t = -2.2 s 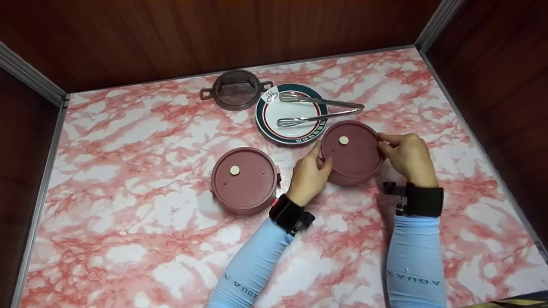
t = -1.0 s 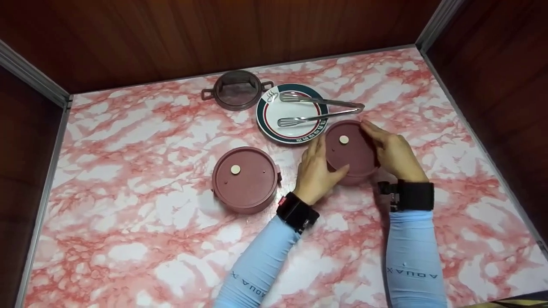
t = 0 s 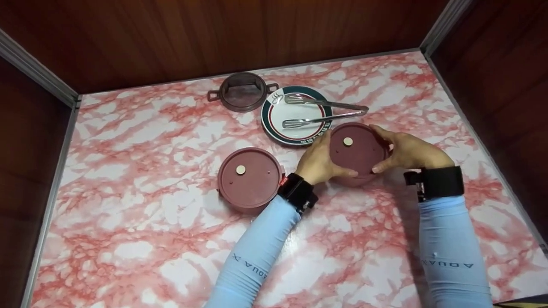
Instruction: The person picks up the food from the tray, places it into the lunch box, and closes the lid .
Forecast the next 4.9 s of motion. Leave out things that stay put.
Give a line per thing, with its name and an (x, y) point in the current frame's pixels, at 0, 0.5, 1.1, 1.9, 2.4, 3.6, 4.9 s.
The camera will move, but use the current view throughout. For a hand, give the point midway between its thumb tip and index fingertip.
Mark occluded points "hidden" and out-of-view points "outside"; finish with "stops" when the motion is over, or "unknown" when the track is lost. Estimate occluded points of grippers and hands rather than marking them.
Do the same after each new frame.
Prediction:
left hand: (348, 147) (334, 137) (332, 140) (338, 126) (337, 125) (347, 148) (335, 157)
right hand: (374, 145) (378, 137) (382, 134) (367, 125) (367, 127) (383, 146) (379, 142)

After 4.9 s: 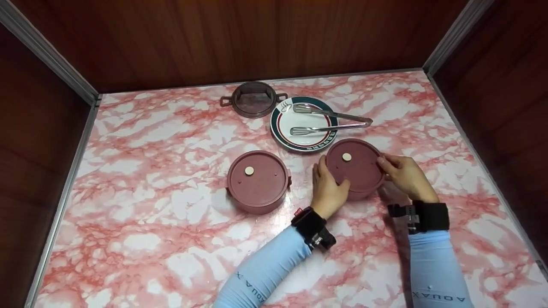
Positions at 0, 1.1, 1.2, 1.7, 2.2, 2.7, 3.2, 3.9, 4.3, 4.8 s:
maroon round lunch box tier with lid: (355, 168) (292, 150) (282, 152) (257, 162) (254, 167) stops
left hand: (339, 164) (267, 133) (257, 136) (241, 160) (240, 165) (245, 169) (243, 168) (233, 155) stops
right hand: (381, 152) (326, 153) (315, 154) (290, 162) (284, 167) (284, 166) (288, 160) (290, 156) stops

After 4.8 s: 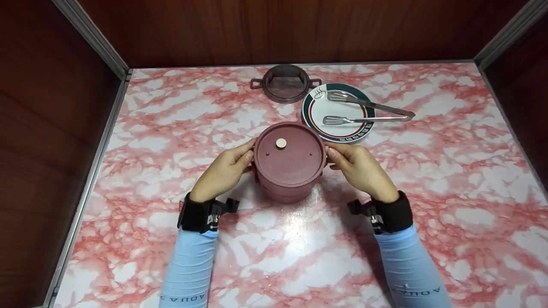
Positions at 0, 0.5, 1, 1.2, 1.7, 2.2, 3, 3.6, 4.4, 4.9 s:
left hand: (262, 142) (262, 142) (259, 151) (262, 156) (257, 159) (254, 167) (263, 172) (256, 146) (260, 159) (262, 157)
right hand: (325, 145) (326, 146) (323, 151) (322, 154) (329, 154) (334, 159) (325, 167) (329, 142) (320, 154) (319, 154)

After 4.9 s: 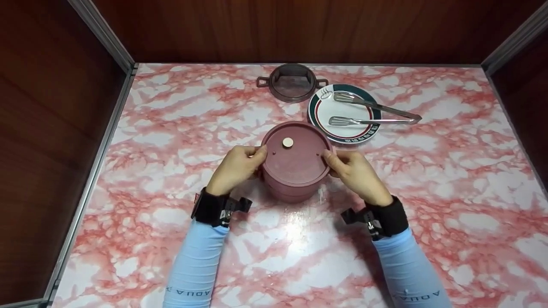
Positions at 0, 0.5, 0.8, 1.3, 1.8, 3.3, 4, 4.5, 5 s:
maroon round lunch box tier with lid: (296, 156) (297, 154) (296, 155) (297, 156) (311, 156) (324, 158) (327, 166) stops
maroon round lunch box tier with lid: (293, 196) (293, 196) (293, 196) (293, 196) (304, 196) (314, 199) stops
smoky transparent lid with handle and clips: (292, 82) (292, 82) (292, 82) (292, 82) (292, 82) (292, 82) (296, 81) (295, 86) (280, 80)
left hand: (268, 155) (271, 154) (270, 154) (273, 153) (280, 154) (294, 145) (288, 73) (290, 79) (275, 73)
right hand: (326, 154) (328, 153) (328, 154) (327, 153) (339, 157) (353, 153) (385, 135) (395, 136) (392, 136)

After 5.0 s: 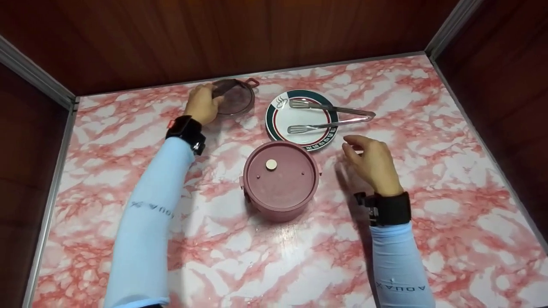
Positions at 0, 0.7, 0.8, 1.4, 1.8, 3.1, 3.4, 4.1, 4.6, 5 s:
smoky transparent lid with handle and clips: (231, 97) (244, 128) (248, 133) (274, 164) (283, 174) stops
left hand: (225, 90) (230, 117) (233, 120) (262, 148) (275, 159) (268, 160) (251, 161) (252, 164) (244, 168) (255, 174)
right hand: (348, 138) (334, 129) (335, 126) (324, 142) (314, 159) (309, 163) (332, 150) (311, 160) (321, 156) (316, 160)

